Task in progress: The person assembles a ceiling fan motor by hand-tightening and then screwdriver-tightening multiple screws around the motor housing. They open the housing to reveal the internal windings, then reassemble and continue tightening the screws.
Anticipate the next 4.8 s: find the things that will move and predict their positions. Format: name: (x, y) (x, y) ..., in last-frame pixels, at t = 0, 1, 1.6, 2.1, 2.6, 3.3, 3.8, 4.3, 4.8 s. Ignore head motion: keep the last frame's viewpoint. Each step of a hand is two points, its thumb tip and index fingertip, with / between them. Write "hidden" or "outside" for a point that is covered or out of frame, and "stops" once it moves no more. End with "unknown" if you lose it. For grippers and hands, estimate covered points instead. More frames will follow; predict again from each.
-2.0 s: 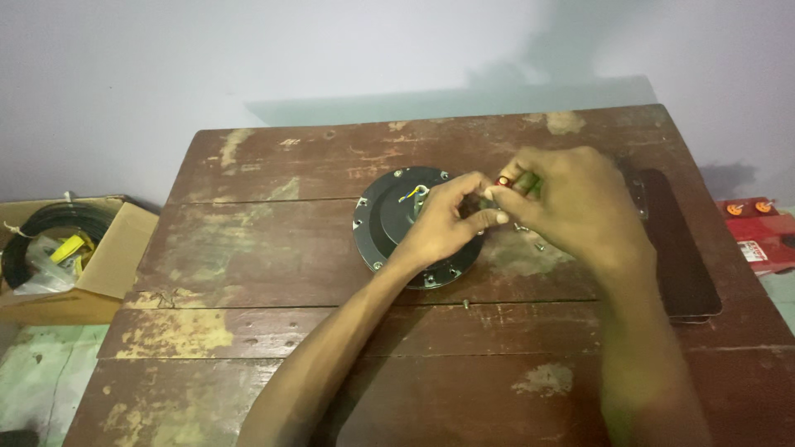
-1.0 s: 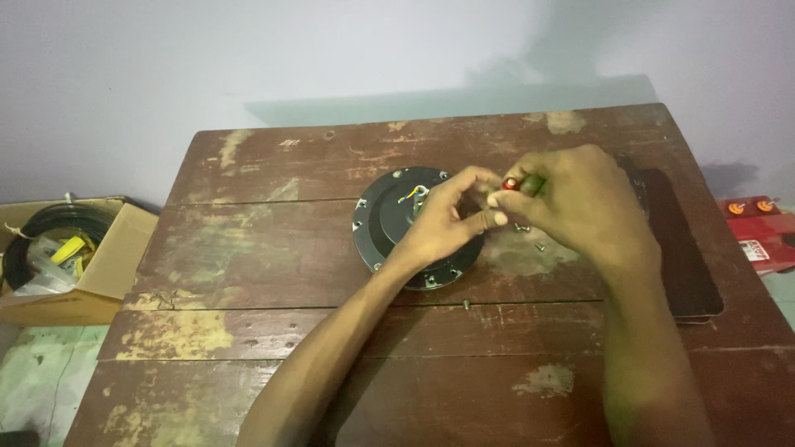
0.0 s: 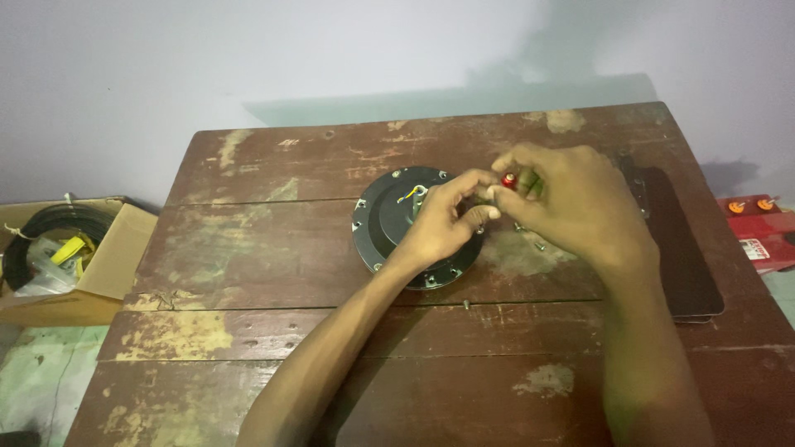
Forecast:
left hand: (498, 212)/(499, 187) (503, 222)/(500, 199) (499, 223)/(497, 207) (501, 223)/(491, 207) (499, 221)/(491, 205) (498, 220)/(493, 201) (500, 218)/(500, 202) (495, 208)/(502, 194) (497, 210)/(502, 190)
right hand: (490, 190)/(499, 175) (490, 196)/(516, 206) (492, 205)/(515, 210) (485, 204)/(511, 211) (492, 199)/(507, 203) (490, 202)/(509, 199) (497, 194)/(513, 196) (497, 192)/(503, 181) (501, 188)/(514, 180)

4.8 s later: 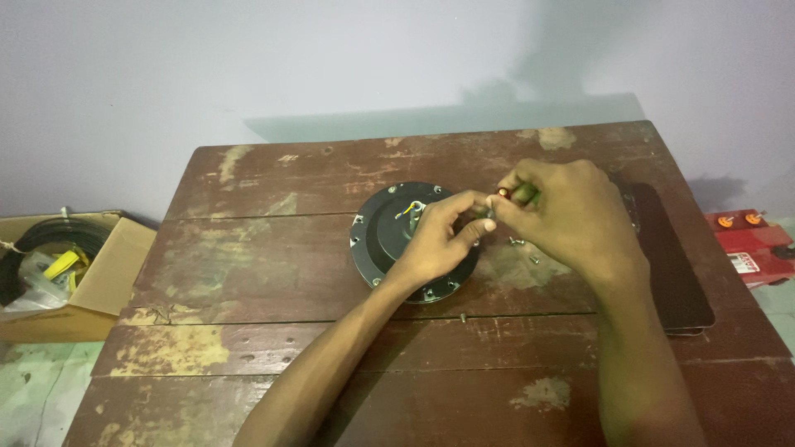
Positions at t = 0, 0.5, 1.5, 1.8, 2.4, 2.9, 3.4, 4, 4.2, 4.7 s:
clear tester screwdriver with red cap: (493, 204) (482, 191) (486, 191) (487, 191) (487, 192) (488, 194) (497, 211) (495, 208) (495, 208) (491, 267)
left hand: (493, 224)/(498, 205) (475, 201)/(489, 197) (481, 204)/(489, 200) (481, 204)/(490, 200) (480, 203)/(490, 203) (483, 205)/(490, 203) (486, 219)/(492, 227) (483, 216)/(494, 224) (484, 216)/(495, 223) (479, 282)/(487, 269)
right hand: (497, 203)/(510, 196) (514, 205)/(503, 205) (480, 256)/(484, 241) (483, 258)/(485, 245) (486, 250)/(483, 231) (513, 238)/(514, 240) (509, 253)/(495, 245) (501, 253)/(494, 247) (503, 255)/(499, 249) (505, 250)/(505, 248)

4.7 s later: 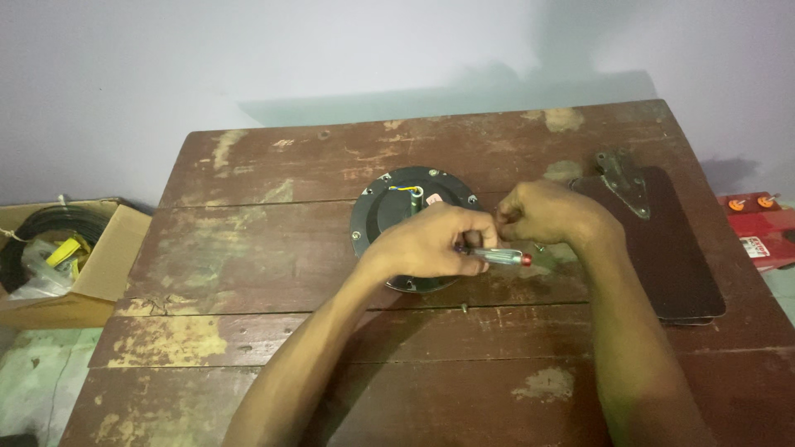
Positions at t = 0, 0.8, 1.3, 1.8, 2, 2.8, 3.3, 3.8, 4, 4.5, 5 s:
clear tester screwdriver with red cap: (492, 256) (482, 316) (454, 334) stops
left hand: (480, 271)/(488, 258) (461, 308)/(467, 302) (439, 256)/(438, 257) (399, 175)/(393, 172) (404, 175)/(395, 174) (407, 168)/(392, 172) (405, 170)/(395, 173) (405, 170)/(394, 174) (404, 170)/(395, 174) (399, 167)/(397, 169) (381, 181)/(379, 172)
right hand: (507, 238)/(507, 235) (510, 246)/(499, 242) (483, 220)/(482, 200) (469, 208)/(466, 183) (470, 210)/(467, 186) (454, 188)/(456, 175) (445, 182)/(444, 173) (439, 178)/(440, 173) (443, 182)/(443, 172) (448, 189)/(439, 177) (459, 186)/(452, 176)

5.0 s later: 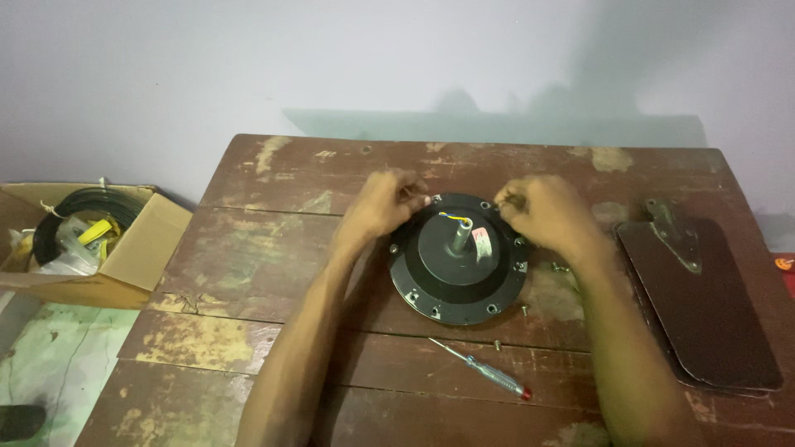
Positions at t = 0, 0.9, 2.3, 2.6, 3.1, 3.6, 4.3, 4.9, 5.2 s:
clear tester screwdriver with red cap: (487, 370) (487, 370) (487, 370) (487, 370) (487, 370) (487, 370) (487, 370) (488, 343) (550, 255)
left hand: (426, 200)/(424, 191) (393, 249)/(400, 229) (444, 260)/(466, 219) (450, 255)/(464, 224) (438, 231)/(429, 201) (438, 229)/(434, 195) (449, 222)/(431, 191) (449, 226)/(424, 212) (456, 225)/(432, 201)
right hand: (506, 216)/(499, 204) (508, 232)/(512, 225) (462, 282)/(457, 270) (475, 272)/(473, 265) (532, 262)/(524, 257) (517, 232)/(522, 221) (467, 346)/(483, 325) (482, 315)/(483, 317) (548, 209)/(543, 211)

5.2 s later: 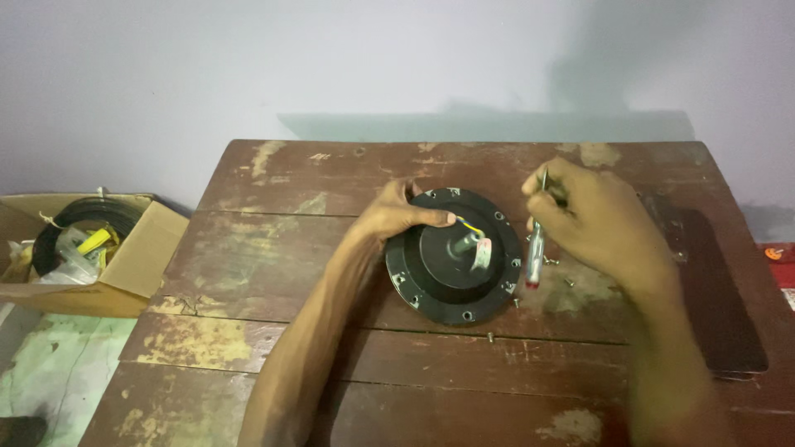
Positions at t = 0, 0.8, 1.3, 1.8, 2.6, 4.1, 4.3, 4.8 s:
black fan motor housing with shaft and windings: (453, 256) (462, 227) (466, 235) (477, 241) (473, 247) (468, 249) stops
clear tester screwdriver with red cap: (537, 242) (520, 171) (519, 194) (525, 198) (525, 216) hidden (502, 310) (487, 296)
left hand: (446, 218)/(423, 197) (467, 236)/(451, 179) (477, 205)/(484, 174) (476, 231)/(491, 186) (472, 245)/(485, 176) (468, 239)/(481, 171) stops
right hand: (532, 198)/(529, 200) (523, 178)/(501, 152) (514, 203)/(490, 174) (519, 214)/(493, 187) (509, 228)/(497, 215) (543, 307)/(547, 298) (545, 309)/(549, 309) (515, 266)/(527, 264)

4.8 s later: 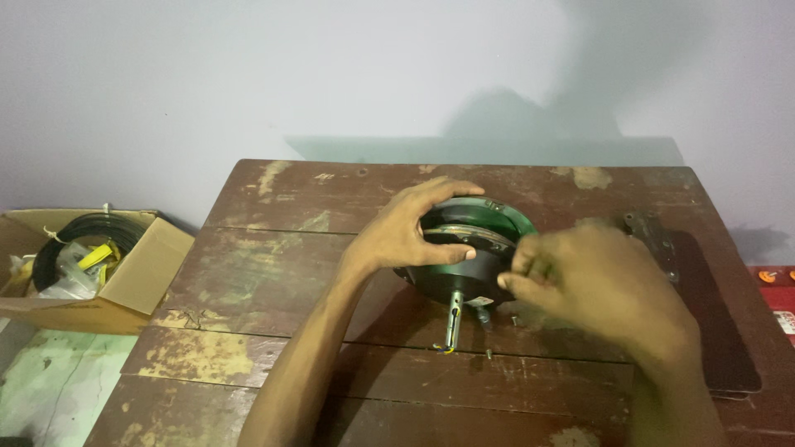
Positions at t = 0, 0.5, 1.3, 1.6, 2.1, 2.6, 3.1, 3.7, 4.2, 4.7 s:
black fan motor housing with shaft and windings: (465, 267) (460, 269) (451, 268) (448, 262) (446, 265) (443, 287) (449, 280) (449, 282) (443, 291) (426, 314)
round metal motor cover: (478, 217) (470, 216) (464, 213) (450, 198) (439, 196) (440, 201) (441, 199) (443, 199) (449, 202) (451, 200)
clear tester screwdriver with red cap: (484, 315) (458, 349) stops
left hand: (466, 260)/(479, 195) (459, 230)/(480, 193) (434, 184)/(449, 170) (413, 173)/(425, 157) (405, 170)/(415, 153) (410, 173)/(418, 156) (413, 172)/(421, 155) (414, 173)/(425, 158) (422, 176)/(432, 159) (426, 175)/(435, 159)
right hand: (511, 287)/(523, 286) (462, 284)/(475, 246) (469, 266)/(444, 239) (463, 260)/(455, 237) (469, 271)/(444, 247) (474, 347)/(461, 288) (477, 293)/(454, 276) (476, 302)/(459, 277) (488, 237)/(485, 223) (466, 268)/(483, 243)

